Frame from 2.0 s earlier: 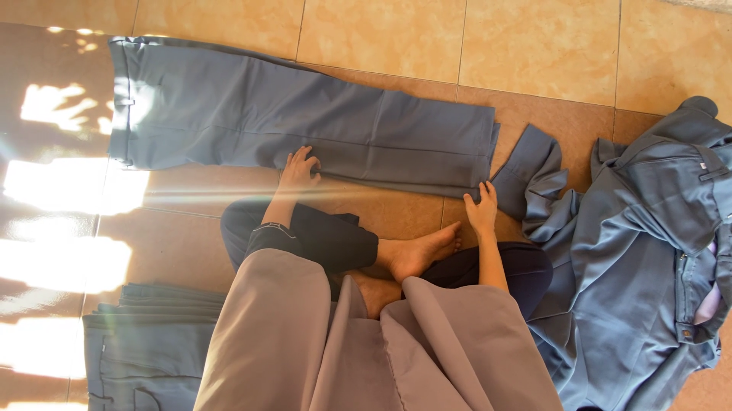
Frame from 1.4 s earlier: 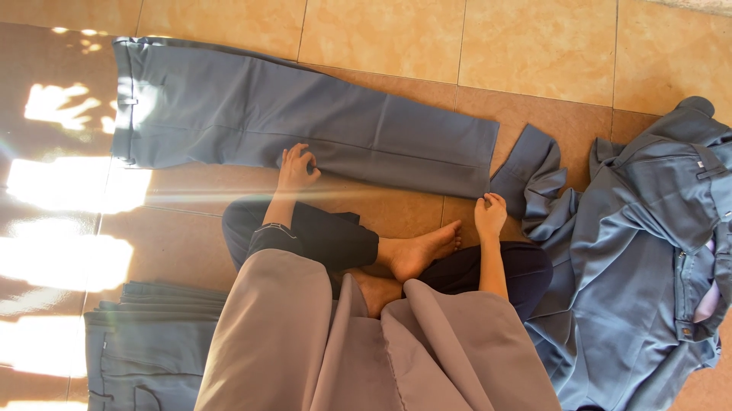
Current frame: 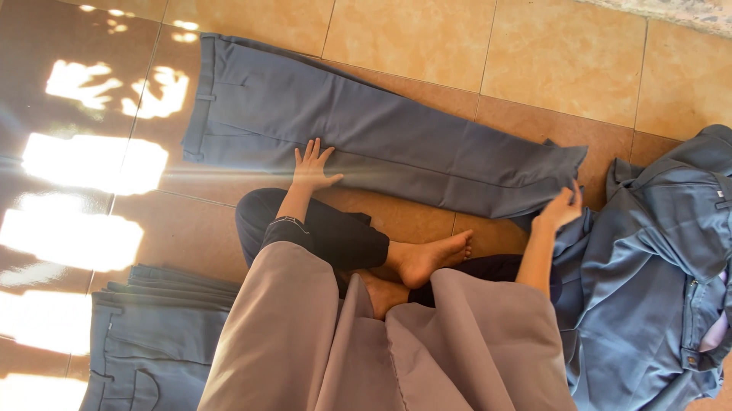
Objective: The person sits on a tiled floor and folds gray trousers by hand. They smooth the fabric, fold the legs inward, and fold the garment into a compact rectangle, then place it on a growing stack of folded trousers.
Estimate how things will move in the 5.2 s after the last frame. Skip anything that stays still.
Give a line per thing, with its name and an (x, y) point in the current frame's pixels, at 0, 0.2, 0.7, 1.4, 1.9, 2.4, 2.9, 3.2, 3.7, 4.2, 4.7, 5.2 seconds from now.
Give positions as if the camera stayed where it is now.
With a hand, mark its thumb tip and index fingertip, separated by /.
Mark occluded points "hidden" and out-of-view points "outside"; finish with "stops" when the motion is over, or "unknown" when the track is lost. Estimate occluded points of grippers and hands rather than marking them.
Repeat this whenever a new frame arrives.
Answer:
gray trousers: (372, 137) (369, 137) (352, 133) (368, 137) (370, 136) (349, 129) (338, 127) (337, 128) (333, 125) (335, 125) (438, 160) (424, 157)
left hand: (345, 176)/(333, 149) (344, 177)/(333, 146) (336, 171)/(321, 136) (330, 169)/(299, 141) (329, 169)/(304, 138) (363, 177)/(359, 167) (365, 175)/(371, 161) (358, 173)/(363, 159) (337, 166)/(337, 145) (357, 174)/(341, 147) (336, 163)/(326, 146) (332, 163)/(313, 159)
right hand: (565, 187)/(574, 177) (498, 186)/(500, 175) (462, 199)/(475, 185) (498, 204)/(511, 189) (500, 205)/(510, 191) (417, 179)/(423, 164) (367, 182)/(368, 162) (359, 185)/(361, 170) (419, 191)/(433, 173) (451, 185)/(460, 179) (565, 203)/(575, 200) (486, 202)/(496, 187)

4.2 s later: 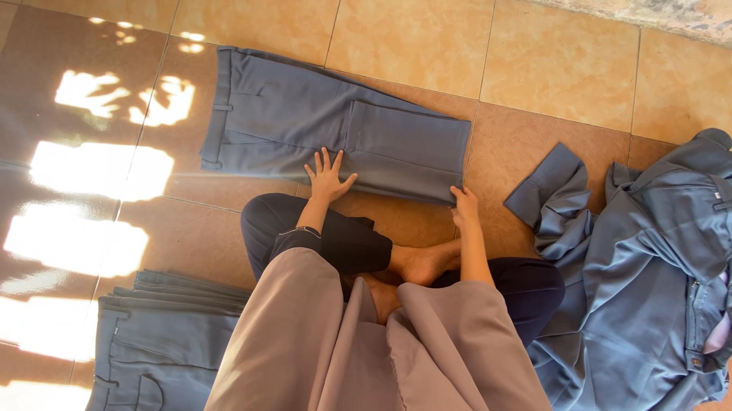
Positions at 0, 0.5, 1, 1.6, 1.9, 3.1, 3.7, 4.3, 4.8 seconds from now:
gray trousers: (336, 128) (437, 161) (423, 159) (424, 153) (418, 155) (397, 152) (383, 147) (375, 141) (416, 155)
left hand: (358, 175)/(342, 150) (338, 165)/(327, 148) (333, 165)/(315, 162) (329, 140)/(311, 128) (328, 151)/(307, 152) (422, 168)/(409, 166) (337, 143)/(330, 139) (384, 214)/(379, 173) (366, 161)/(359, 153)
right hand: (451, 186)/(459, 181) (563, 203)/(572, 200) (484, 202)/(494, 187) (496, 200)/(502, 191) (483, 203)/(496, 192) (410, 187)/(411, 181) (430, 188)/(446, 171) (426, 202)/(419, 187) (414, 192)/(419, 184)

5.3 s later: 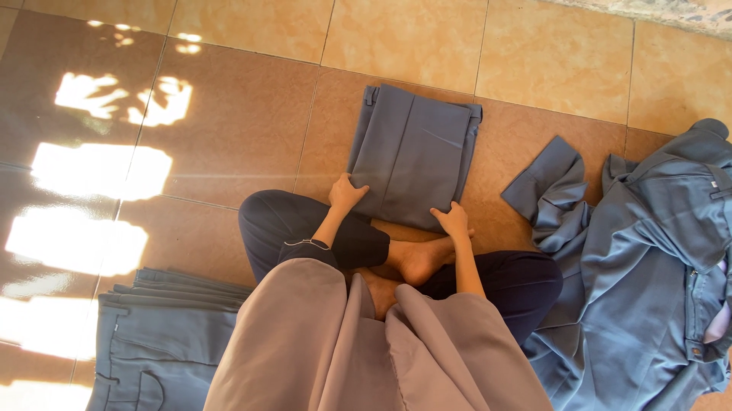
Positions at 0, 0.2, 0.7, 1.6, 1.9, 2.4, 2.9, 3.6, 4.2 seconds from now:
gray trousers: (414, 158) (413, 158) (410, 160) (410, 160) (409, 160) (424, 156) (453, 156) (441, 162) (406, 151)
left hand: (368, 188)/(349, 178) (369, 187)/(357, 177) (368, 192)/(357, 184) (398, 190)/(389, 160) (398, 192)/(388, 161) (418, 189)/(399, 166) (373, 174)/(372, 168) (390, 186)/(378, 180) (359, 174)/(347, 172)
right hand: (431, 208)/(454, 202) (430, 205)/(446, 197) (431, 204)/(436, 201) (397, 192)/(409, 173) (430, 187)/(452, 175) (456, 179)/(472, 158) (384, 173)/(388, 156) (454, 210)/(474, 193) (424, 198)/(459, 180)

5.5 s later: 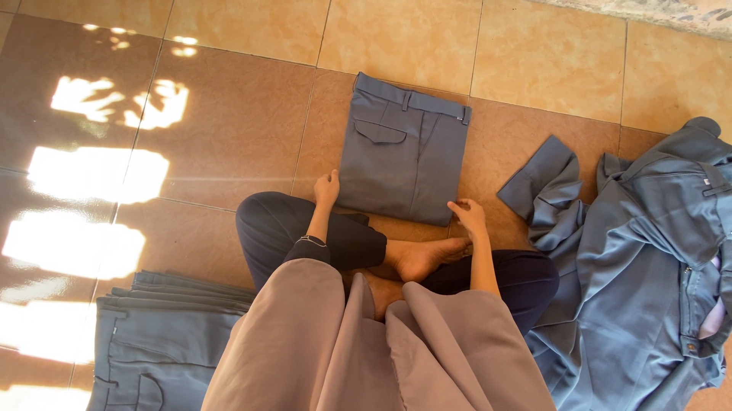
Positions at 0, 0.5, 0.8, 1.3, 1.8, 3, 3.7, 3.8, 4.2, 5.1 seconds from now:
gray trousers: (403, 151) (403, 162) (402, 163) (399, 174) (368, 175) (95, 392) (167, 382) (172, 378) (157, 392) (160, 389)
left hand: (337, 171)/(333, 178) (364, 194)/(352, 190) (363, 160)/(343, 157) (356, 153)/(355, 156) (307, 169)/(318, 168) outside outside outside outside (173, 396)/(139, 409)
right hand: (445, 201)/(457, 201) (429, 205)/(440, 192) (432, 177)/(447, 175) (437, 164)/(443, 167) (422, 166)/(424, 163) (146, 319)/(126, 315) (197, 350)/(193, 328) (203, 342)/(197, 321) (184, 352)/(149, 333) (170, 386)/(146, 366)

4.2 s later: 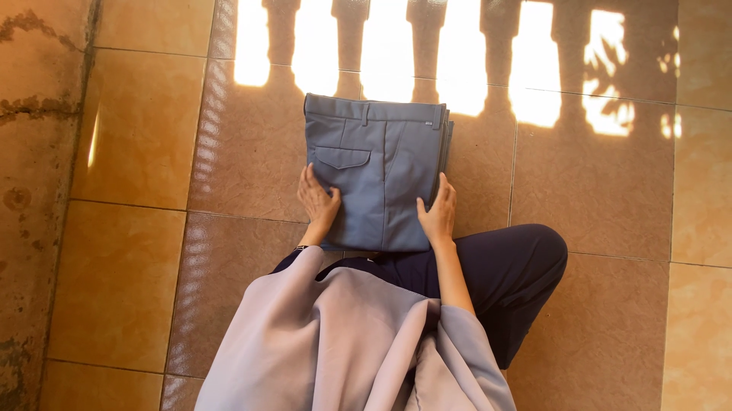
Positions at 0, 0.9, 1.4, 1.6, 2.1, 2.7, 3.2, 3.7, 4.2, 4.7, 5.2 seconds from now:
left hand: (332, 192)/(310, 163) (371, 189)/(359, 161) (468, 184)/(466, 144) (522, 216)/(530, 174) (610, 325)/(640, 293) outside outside outside outside outside outside
right hand: (419, 200)/(443, 173) (393, 194)/(407, 169) (465, 194)/(491, 171) (527, 223)/(560, 210) (629, 360)/(668, 372) outside outside outside outside outside outside

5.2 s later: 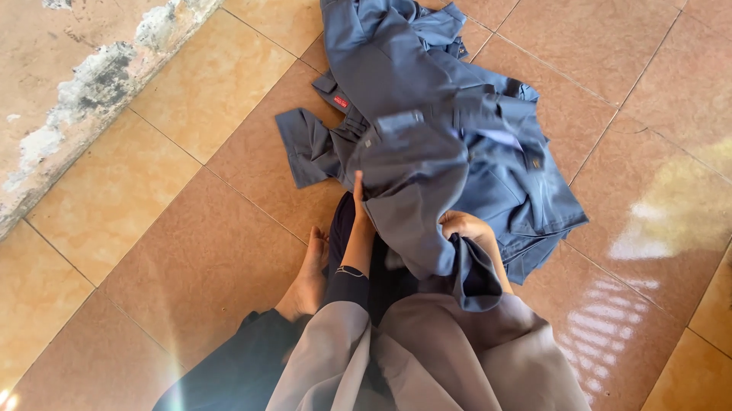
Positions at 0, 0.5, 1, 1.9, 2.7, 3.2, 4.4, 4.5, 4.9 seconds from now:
gray trousers: (426, 177) (448, 176) (424, 170) (200, 208) (220, 240) (220, 243) (211, 237) (214, 239) (224, 243)
left hand: (354, 169)/(380, 168) (405, 214)/(408, 195) (389, 172)/(386, 160) (163, 252)/(146, 264) (227, 267)/(208, 274) (171, 258)/(132, 285) (116, 332)/(119, 327) (140, 329)/(143, 330) (227, 315)/(220, 307)
right hand: (433, 213)/(427, 209) (471, 148)/(511, 139) (453, 141)/(483, 129) (198, 192)/(197, 186) (223, 249)/(229, 215) (260, 250)/(245, 248) (205, 138)/(203, 133) (209, 153)/(202, 152) (202, 217)/(225, 196)

